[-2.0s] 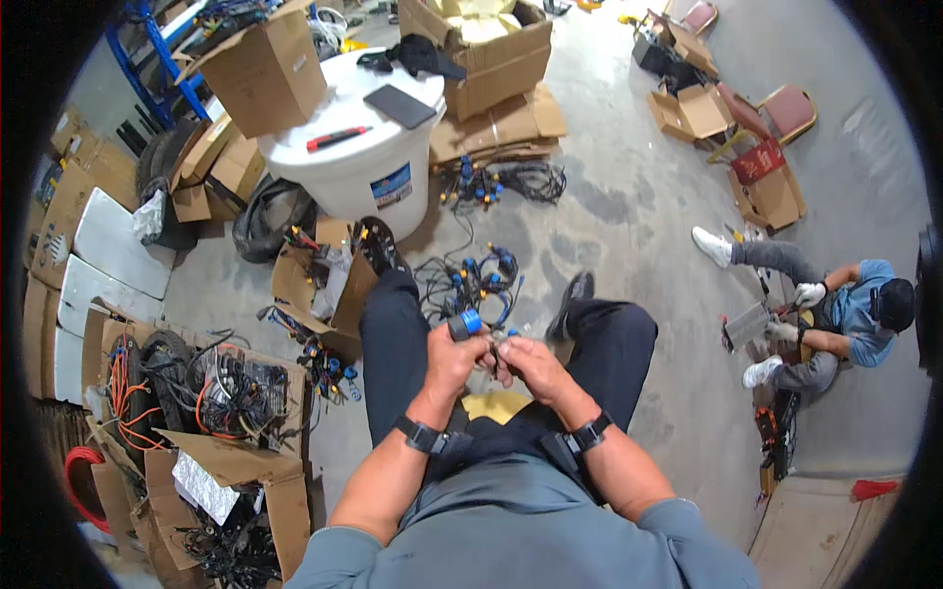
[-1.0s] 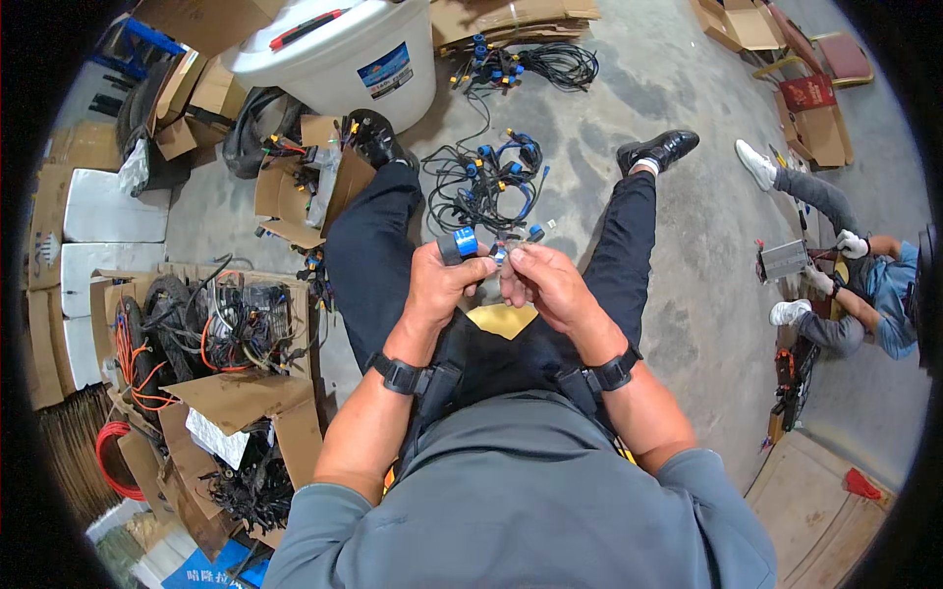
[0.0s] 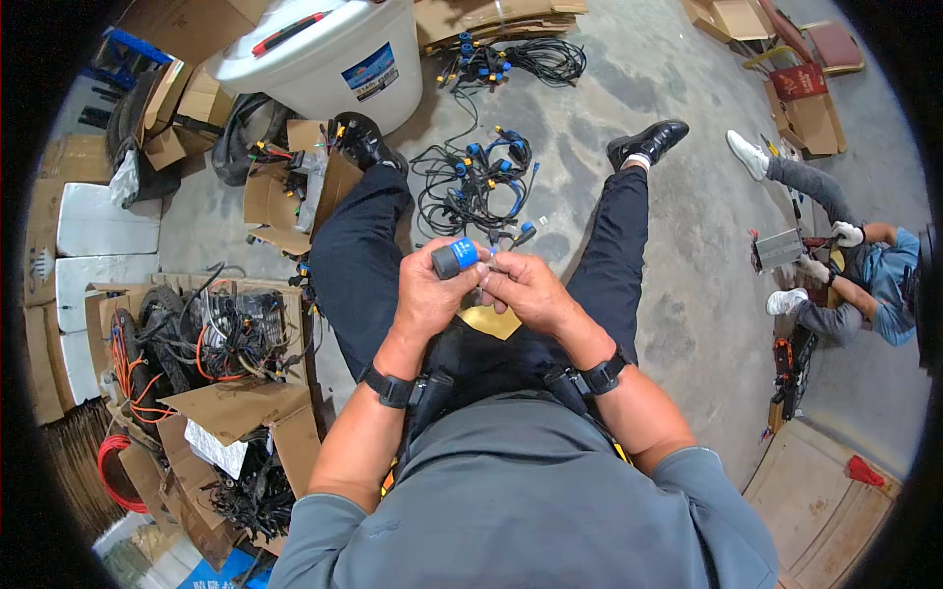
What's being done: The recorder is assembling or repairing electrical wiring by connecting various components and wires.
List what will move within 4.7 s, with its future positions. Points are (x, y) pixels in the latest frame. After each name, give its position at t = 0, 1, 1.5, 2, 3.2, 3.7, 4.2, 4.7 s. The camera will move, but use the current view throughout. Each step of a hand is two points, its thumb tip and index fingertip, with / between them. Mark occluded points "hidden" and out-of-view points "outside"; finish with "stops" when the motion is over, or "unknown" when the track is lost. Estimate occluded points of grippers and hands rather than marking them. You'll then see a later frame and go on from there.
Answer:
short black cables with blue elbow connectors: (455, 262) (386, 250) (408, 256) (391, 256) (443, 240) (444, 204) (417, 211) (450, 230)
left hand: (485, 269)/(480, 250) (431, 258)/(438, 252) (452, 263)/(458, 250) (434, 261)/(438, 254) (471, 231)/(480, 224) (442, 194)/(466, 189) (386, 184)/(408, 154) (472, 249)/(460, 178)
right hand: (480, 278)/(479, 287) (489, 277)/(474, 263) (498, 263)/(485, 258) (495, 262)/(489, 259) (481, 241)/(470, 251) (517, 220)/(486, 225) (568, 238)/(537, 245) (542, 224)/(521, 216)

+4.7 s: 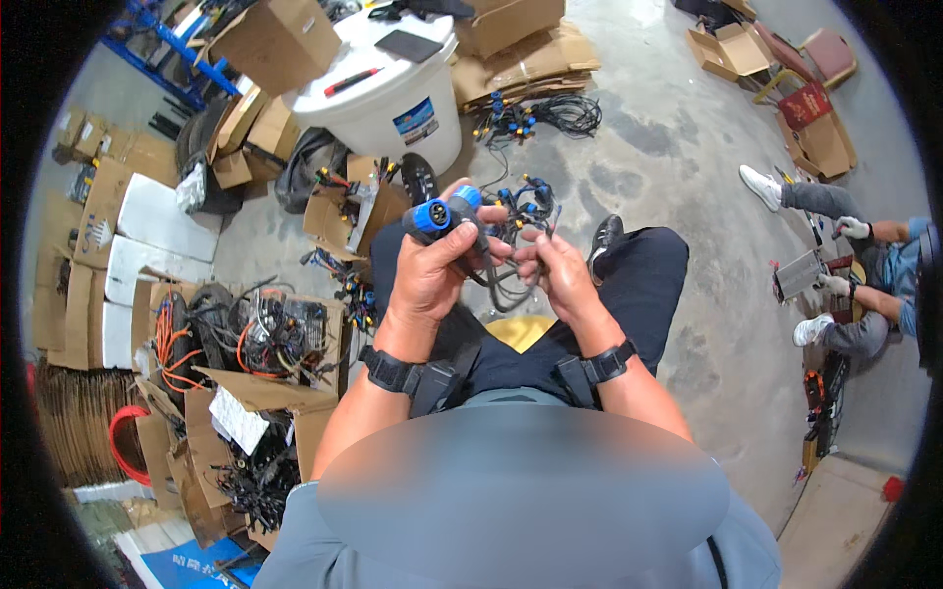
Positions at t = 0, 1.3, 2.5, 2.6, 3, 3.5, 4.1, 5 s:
short black cables with blue elbow connectors: (463, 231) (457, 224) (411, 152) (421, 156) (422, 141) (426, 149) (430, 142) (418, 127)
coiled black and blue wiring harness: (535, 196) (535, 196) (535, 196) (535, 196) (535, 196) (535, 196) (534, 208) (529, 140)
left hand: (466, 223)/(467, 186) (480, 232)/(492, 238) (440, 142)/(429, 155) (448, 143)/(437, 154) (449, 148)/(440, 145) (457, 152)/(450, 154) (458, 143)/(449, 149) (443, 130)/(437, 123)
right hand: (542, 237)/(528, 234) (480, 290)/(487, 281) (455, 241)/(464, 258) (453, 237)/(459, 252) (498, 228)/(499, 233) (513, 258)/(517, 239) (540, 245)/(546, 243) (559, 157)/(564, 159)

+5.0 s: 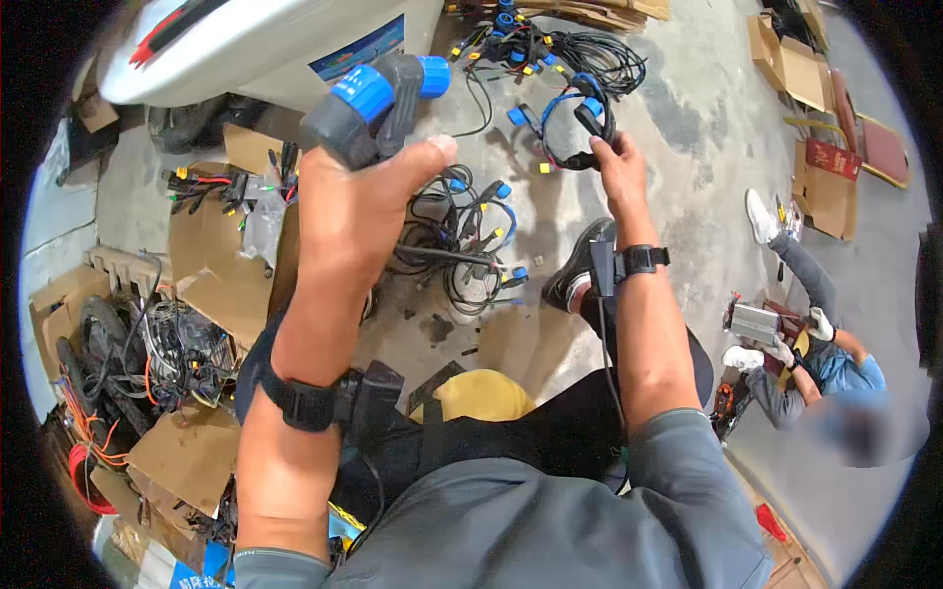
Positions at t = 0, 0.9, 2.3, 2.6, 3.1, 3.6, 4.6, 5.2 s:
short black cables with blue elbow connectors: (380, 115) (366, 98) (347, 119) (350, 119) (351, 111) (353, 107) (454, 130) (530, 221)
coiled black and blue wiring harness: (572, 127) (515, 38) stops
long black cable with blue elbow connector: hidden hidden hidden hidden (465, 228) (489, 197) (539, 301) (581, 220)
left hand: (447, 147)/(427, 103) (422, 127)/(412, 94) (415, 152)/(398, 124) (409, 151)/(397, 150) (408, 147)/(395, 149) (409, 145)/(390, 145) (510, 160)/(497, 166) (560, 282)/(549, 247)
right hand: (592, 142)/(594, 143) (513, 208)/(517, 217) (444, 240)/(441, 223) (444, 234)/(458, 232) (455, 231)/(469, 234) (497, 196)/(506, 213) (546, 332)/(560, 312) (606, 219)/(564, 216)

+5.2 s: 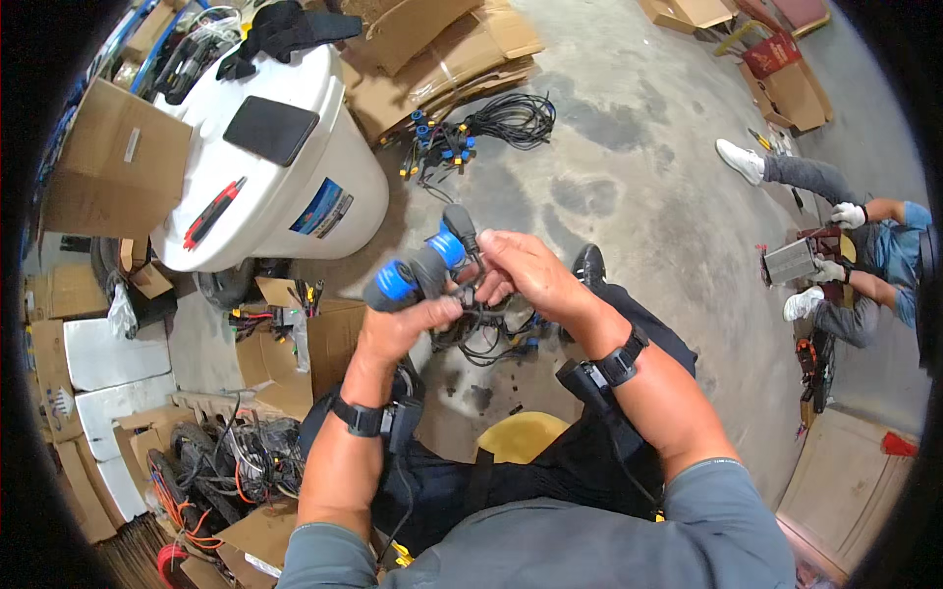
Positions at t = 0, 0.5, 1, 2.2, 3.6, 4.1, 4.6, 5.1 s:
short black cables with blue elbow connectors: (417, 274) (388, 245) (398, 256) (362, 262) (277, 278) (206, 303) (192, 310) (214, 302)
long black cable with blue elbow connector: (471, 258) (466, 251) (447, 264) (423, 283) (414, 308) (440, 276) (463, 263) (477, 238)
left hand: (455, 304)/(446, 285) (424, 254)/(424, 262) (452, 266)/(439, 264) (424, 255)/(417, 263) (331, 252)/(340, 276) (236, 265)/(259, 292) (206, 272)/(233, 305) (248, 255)/(267, 287)
right hand: (478, 248)/(468, 262) (474, 260)/(465, 239) (461, 275)/(445, 252) (448, 298)/(440, 246) (464, 309)/(480, 301) (550, 278)/(560, 267) (580, 252)/(588, 249) (572, 201)/(572, 187)

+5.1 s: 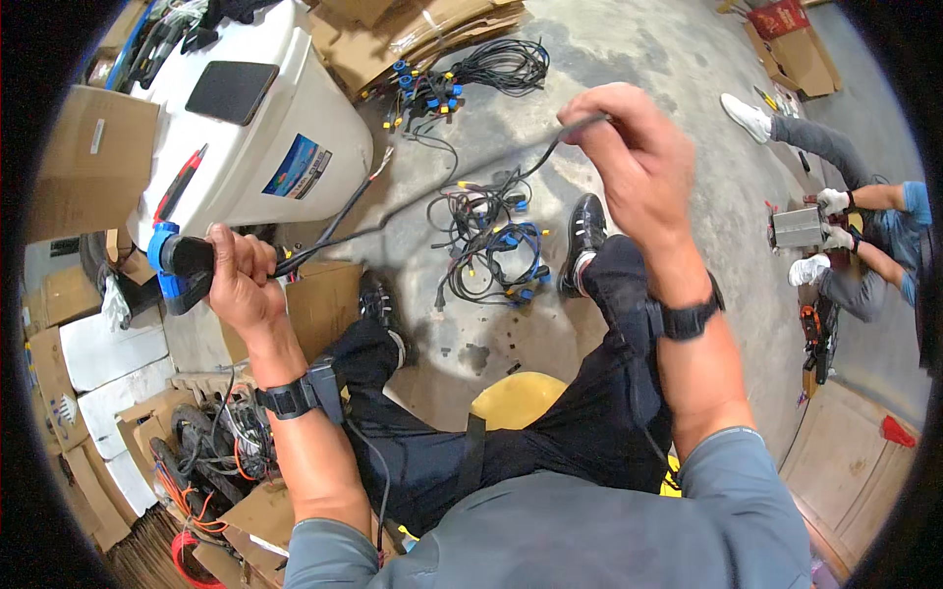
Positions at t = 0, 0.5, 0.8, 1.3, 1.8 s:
short black cables with blue elbow connectors: (180, 280) (200, 267) (202, 263) (205, 257) (249, 232)
long black cable with blue elbow connector: (457, 180) (444, 174) (449, 187) (429, 237) (381, 222)
left hand: (212, 225)/(234, 256) (242, 216)/(248, 250) (246, 215)/(248, 248) (247, 213)/(261, 246) (288, 191)/(301, 208)
right hand: (568, 135)/(567, 119) (527, 164)/(538, 173) (520, 178)/(540, 198) (537, 173)/(541, 171) (476, 226)/(443, 150)

